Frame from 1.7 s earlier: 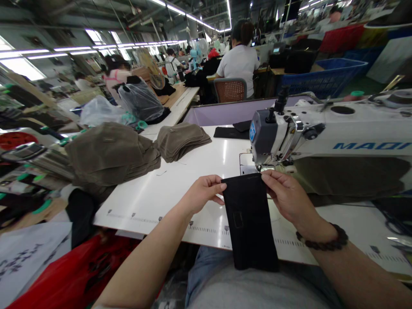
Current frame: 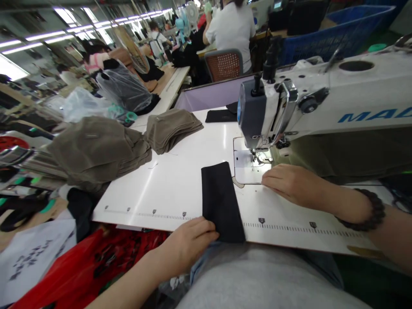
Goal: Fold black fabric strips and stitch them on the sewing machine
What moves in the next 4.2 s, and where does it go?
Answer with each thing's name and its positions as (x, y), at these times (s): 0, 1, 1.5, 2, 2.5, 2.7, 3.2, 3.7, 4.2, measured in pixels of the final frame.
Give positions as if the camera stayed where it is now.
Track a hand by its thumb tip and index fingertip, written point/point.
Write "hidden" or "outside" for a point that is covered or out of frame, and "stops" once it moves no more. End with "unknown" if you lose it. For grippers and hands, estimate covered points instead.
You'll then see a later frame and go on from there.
black fabric strip: (221, 203) (239, 169) (241, 162) (242, 154) (242, 152) (242, 152) (243, 152) (241, 150) (238, 144)
left hand: (207, 240)/(221, 236) (244, 186)/(245, 171) (253, 181)/(246, 164) (254, 171)/(248, 156) (254, 170)/(251, 155) (254, 169)/(250, 154) (254, 169)/(250, 154) (252, 172)/(252, 173) (250, 167)/(252, 166)

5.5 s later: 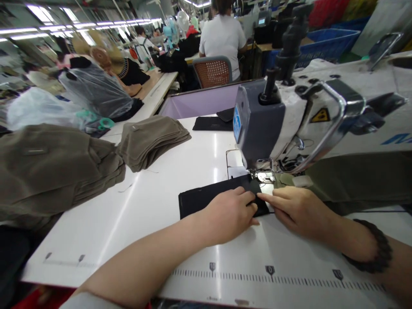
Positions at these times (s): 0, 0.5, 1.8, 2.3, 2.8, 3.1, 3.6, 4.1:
black fabric strip: (222, 197) (220, 195) (215, 171) (214, 170) (208, 146) stops
black fabric strip with olive reverse: hidden hidden (338, 182) (338, 213) (337, 257) (337, 293) (246, 243) (243, 236)
left hand: (261, 223)/(252, 213) (254, 215)/(254, 213) (244, 182)/(249, 180) (241, 182)/(247, 178) (301, 269)/(315, 240) (285, 292)/(286, 289) (207, 254)/(214, 247) (201, 246)/(210, 231)
right hand: (273, 205)/(258, 199) (274, 213)/(264, 210) (328, 179)/(320, 176) unknown

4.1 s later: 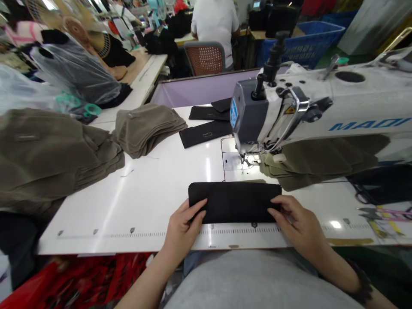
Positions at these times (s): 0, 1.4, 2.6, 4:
black fabric strip with olive reverse: (235, 203) (227, 200) stops
left hand: (202, 211)/(209, 201) (200, 211)/(201, 201) stops
right hand: (274, 210)/(272, 201) (266, 198)/(258, 190) (266, 198)/(256, 192) (266, 201)/(255, 193)

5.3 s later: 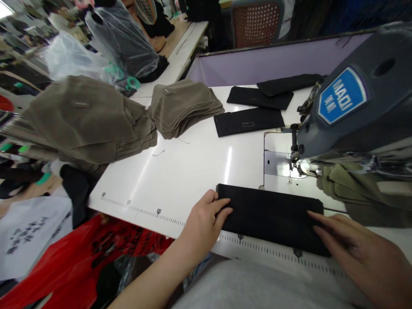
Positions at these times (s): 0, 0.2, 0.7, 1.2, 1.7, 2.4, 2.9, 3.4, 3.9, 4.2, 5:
black fabric strip with olive reverse: (269, 217) (268, 216) (266, 213) (265, 215) (268, 191) (280, 157) (280, 156) (280, 155) (281, 155) (280, 154) (276, 136)
left hand: (228, 208)/(233, 201) (227, 206)/(234, 198) (274, 226)/(263, 197) (260, 234)/(250, 188) (266, 193)/(261, 171) (295, 186)/(289, 160) (294, 185)/(289, 158) (294, 185)/(288, 159) (292, 184)/(287, 162) (287, 192)/(288, 185) (288, 169)/(287, 165)
right hand: (317, 231)/(308, 215) (316, 229)/(306, 211) (288, 234)/(279, 215) (287, 239)/(273, 213) (301, 228)/(289, 210) (305, 197)/(295, 181) (304, 197)/(294, 180) (304, 198)/(295, 181) (304, 198)/(296, 182) (307, 206)/(298, 195) (304, 193)/(296, 179)

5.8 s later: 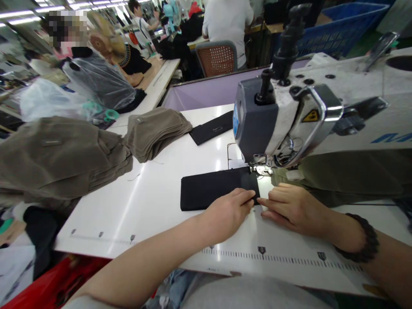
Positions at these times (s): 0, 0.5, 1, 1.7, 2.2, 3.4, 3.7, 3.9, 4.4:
black fabric strip with olive reverse: (219, 189) (219, 182) (217, 168) (215, 162) (225, 175) (238, 166) (238, 165) (238, 165) (237, 161)
left hand: (253, 213)/(254, 205) (250, 202)/(254, 195) (247, 184)/(250, 180) (243, 177)/(247, 172) (213, 166)/(209, 138) (246, 187)/(246, 172) (246, 187)/(247, 171) (245, 185)/(246, 170) (247, 190)/(250, 186)
right hand: (264, 212)/(259, 205) (262, 206)/(257, 197) (260, 196)/(255, 185) (260, 196)/(256, 186) (263, 195)/(257, 188) (261, 195)/(255, 183) (261, 195)/(254, 183) (261, 194)/(254, 182) (261, 197)/(255, 188)

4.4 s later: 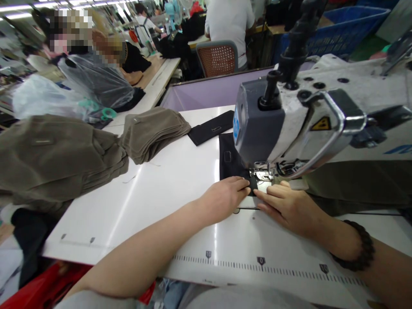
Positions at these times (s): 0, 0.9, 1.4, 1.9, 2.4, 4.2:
black fabric strip with olive reverse: (236, 165) (232, 149) (218, 196) (219, 192) (217, 177) (211, 145)
left hand: (247, 197)/(250, 191) (244, 178)/(244, 179) (256, 217)/(249, 210) (251, 214)/(254, 206) (246, 196)/(251, 189) (253, 217)/(267, 206)
right hand: (261, 204)/(255, 194) (260, 196)/(254, 186) (262, 212)/(257, 202) (262, 218)/(257, 209) (261, 203)/(257, 195) (350, 157)/(342, 166)

